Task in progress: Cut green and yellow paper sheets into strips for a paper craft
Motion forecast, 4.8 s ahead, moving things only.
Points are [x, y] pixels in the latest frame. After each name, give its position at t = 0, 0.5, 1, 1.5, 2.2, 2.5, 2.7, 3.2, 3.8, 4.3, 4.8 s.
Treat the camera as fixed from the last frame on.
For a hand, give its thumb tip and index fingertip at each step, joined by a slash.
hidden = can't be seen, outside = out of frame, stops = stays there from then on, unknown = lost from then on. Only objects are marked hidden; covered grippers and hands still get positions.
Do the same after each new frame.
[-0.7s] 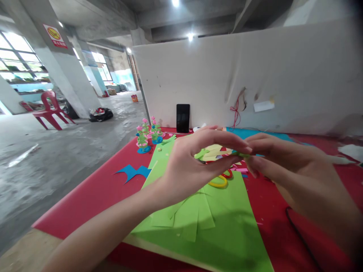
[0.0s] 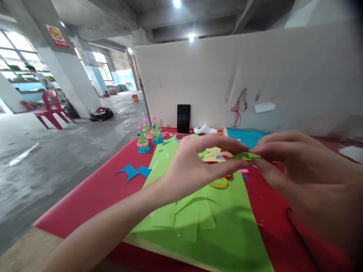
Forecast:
green paper strip: [245, 156] [234, 173] [228, 184] [227, 187] [230, 178] [229, 181] [232, 181] [247, 190] [241, 174] [237, 167] [248, 176]
left hand: [250, 167]/[253, 151] [250, 167]/[255, 157] [248, 163]/[254, 153] [250, 163]/[256, 153] [243, 162]/[258, 153] [249, 163]/[256, 151] [248, 172]/[255, 146] [254, 197]/[258, 147] [261, 187]/[254, 161] [260, 177]/[251, 172] [264, 184]/[260, 179]
right hand: [257, 161]/[256, 155] [257, 163]/[257, 161] [256, 162]/[259, 150] [254, 161]/[256, 156] [253, 162]/[253, 154] [250, 163]/[252, 156] [252, 170]/[248, 155] [254, 194]/[244, 185] [257, 180]/[247, 175] [264, 174]/[253, 171] [268, 178]/[258, 173]

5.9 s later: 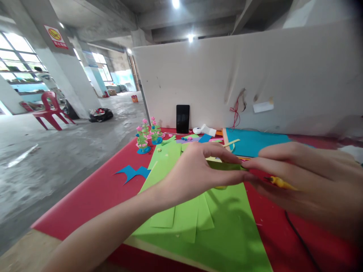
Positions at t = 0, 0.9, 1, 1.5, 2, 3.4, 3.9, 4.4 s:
green paper strip: [228, 166] [229, 167] [228, 166] [243, 176] [229, 167] [245, 172] [256, 181] [230, 170]
left hand: [254, 177]/[248, 170] [255, 179]/[246, 173] [255, 178]/[244, 173] [260, 188]/[251, 182] [252, 176]/[241, 173] [256, 180]/[244, 177] [259, 186]/[257, 180] [259, 180]/[245, 177]
right hand: [257, 172]/[248, 168] [258, 172]/[249, 171] [255, 172]/[248, 171] [262, 183]/[250, 175] [252, 173]/[240, 165] [260, 176]/[247, 170] [257, 181]/[249, 173] [256, 176]/[248, 172]

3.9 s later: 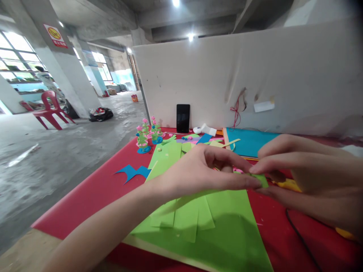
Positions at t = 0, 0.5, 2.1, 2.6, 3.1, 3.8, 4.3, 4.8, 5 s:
green paper strip: [259, 180] [232, 169] [238, 171] [249, 174] [156, 176] hidden hidden [263, 162] [261, 160]
left hand: [263, 185]/[259, 179] [262, 179]/[247, 176] [258, 179]/[248, 172] [254, 171]/[256, 168] [247, 172]/[259, 170] [248, 167]/[253, 164] [246, 172]/[262, 175] [258, 173]/[264, 175] [257, 169]/[265, 168]
right hand: [259, 180]/[252, 172] [258, 175]/[250, 171] [259, 177]/[255, 165] [259, 172]/[252, 167] [250, 177]/[250, 173] [249, 172]/[246, 156] [249, 180]/[247, 172] [258, 173]/[259, 159] [257, 171]/[257, 159]

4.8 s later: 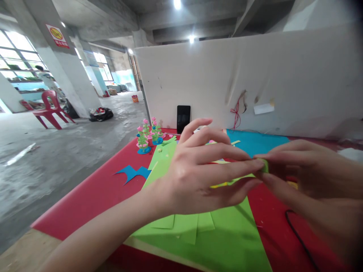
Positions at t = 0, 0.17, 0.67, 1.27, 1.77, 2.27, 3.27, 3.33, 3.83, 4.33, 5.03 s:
green paper strip: [264, 166] [263, 164] [251, 163] [273, 176] [275, 174] [264, 171] [256, 174] [256, 174] [263, 165] [277, 177] [275, 178]
left hand: [260, 178]/[266, 179] [259, 173]/[266, 172] [264, 171]/[262, 166] [262, 169]/[272, 179] [270, 175]/[265, 171] [273, 180]/[271, 177] [276, 185]/[275, 184] [279, 186]/[273, 183] [263, 164]/[263, 161] [264, 172]/[274, 173] [266, 175]/[258, 172]
right hand: [259, 177]/[260, 163] [258, 175]/[259, 162] [262, 174]/[255, 162] [259, 173]/[257, 161] [265, 175]/[271, 166] [270, 177]/[270, 168] [265, 178]/[261, 167] [266, 179]/[262, 167] [265, 167]/[263, 162] [265, 173]/[253, 163] [258, 171]/[248, 163]

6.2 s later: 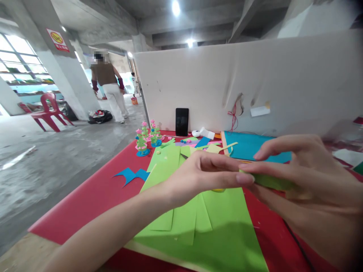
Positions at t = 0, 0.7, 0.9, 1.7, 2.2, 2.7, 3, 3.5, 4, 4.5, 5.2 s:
green paper strip: [267, 181] [267, 181] [264, 179] [265, 177] [263, 177] [261, 175] [262, 177] [263, 179] [263, 180] [264, 182] [264, 183]
left hand: [253, 179]/[260, 177] [252, 177]/[257, 174] [253, 177]/[251, 172] [249, 172]/[259, 169] [252, 178]/[259, 173] [248, 173]/[252, 172] [251, 180]/[247, 173] [252, 182]/[253, 173] [250, 180]/[252, 173] [251, 183]/[252, 173] [252, 188]/[255, 175]

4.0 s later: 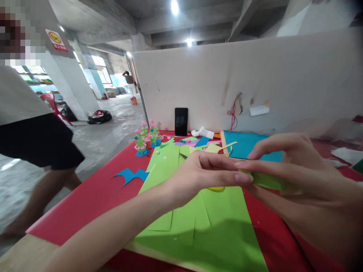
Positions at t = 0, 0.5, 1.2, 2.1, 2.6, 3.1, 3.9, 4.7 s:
green paper strip: [262, 180] [262, 182] [263, 184] [266, 186] [266, 188] [264, 196] [258, 189] [243, 177]
left hand: [249, 180]/[250, 173] [249, 183]/[250, 173] [251, 188]/[254, 175] stops
right hand: [248, 175]/[239, 168] [245, 171]/[238, 164] [246, 176]/[239, 169] [247, 175]/[239, 167] [248, 174]/[236, 169] [253, 172]/[234, 169] [251, 175]/[235, 174] [246, 177]/[239, 163]

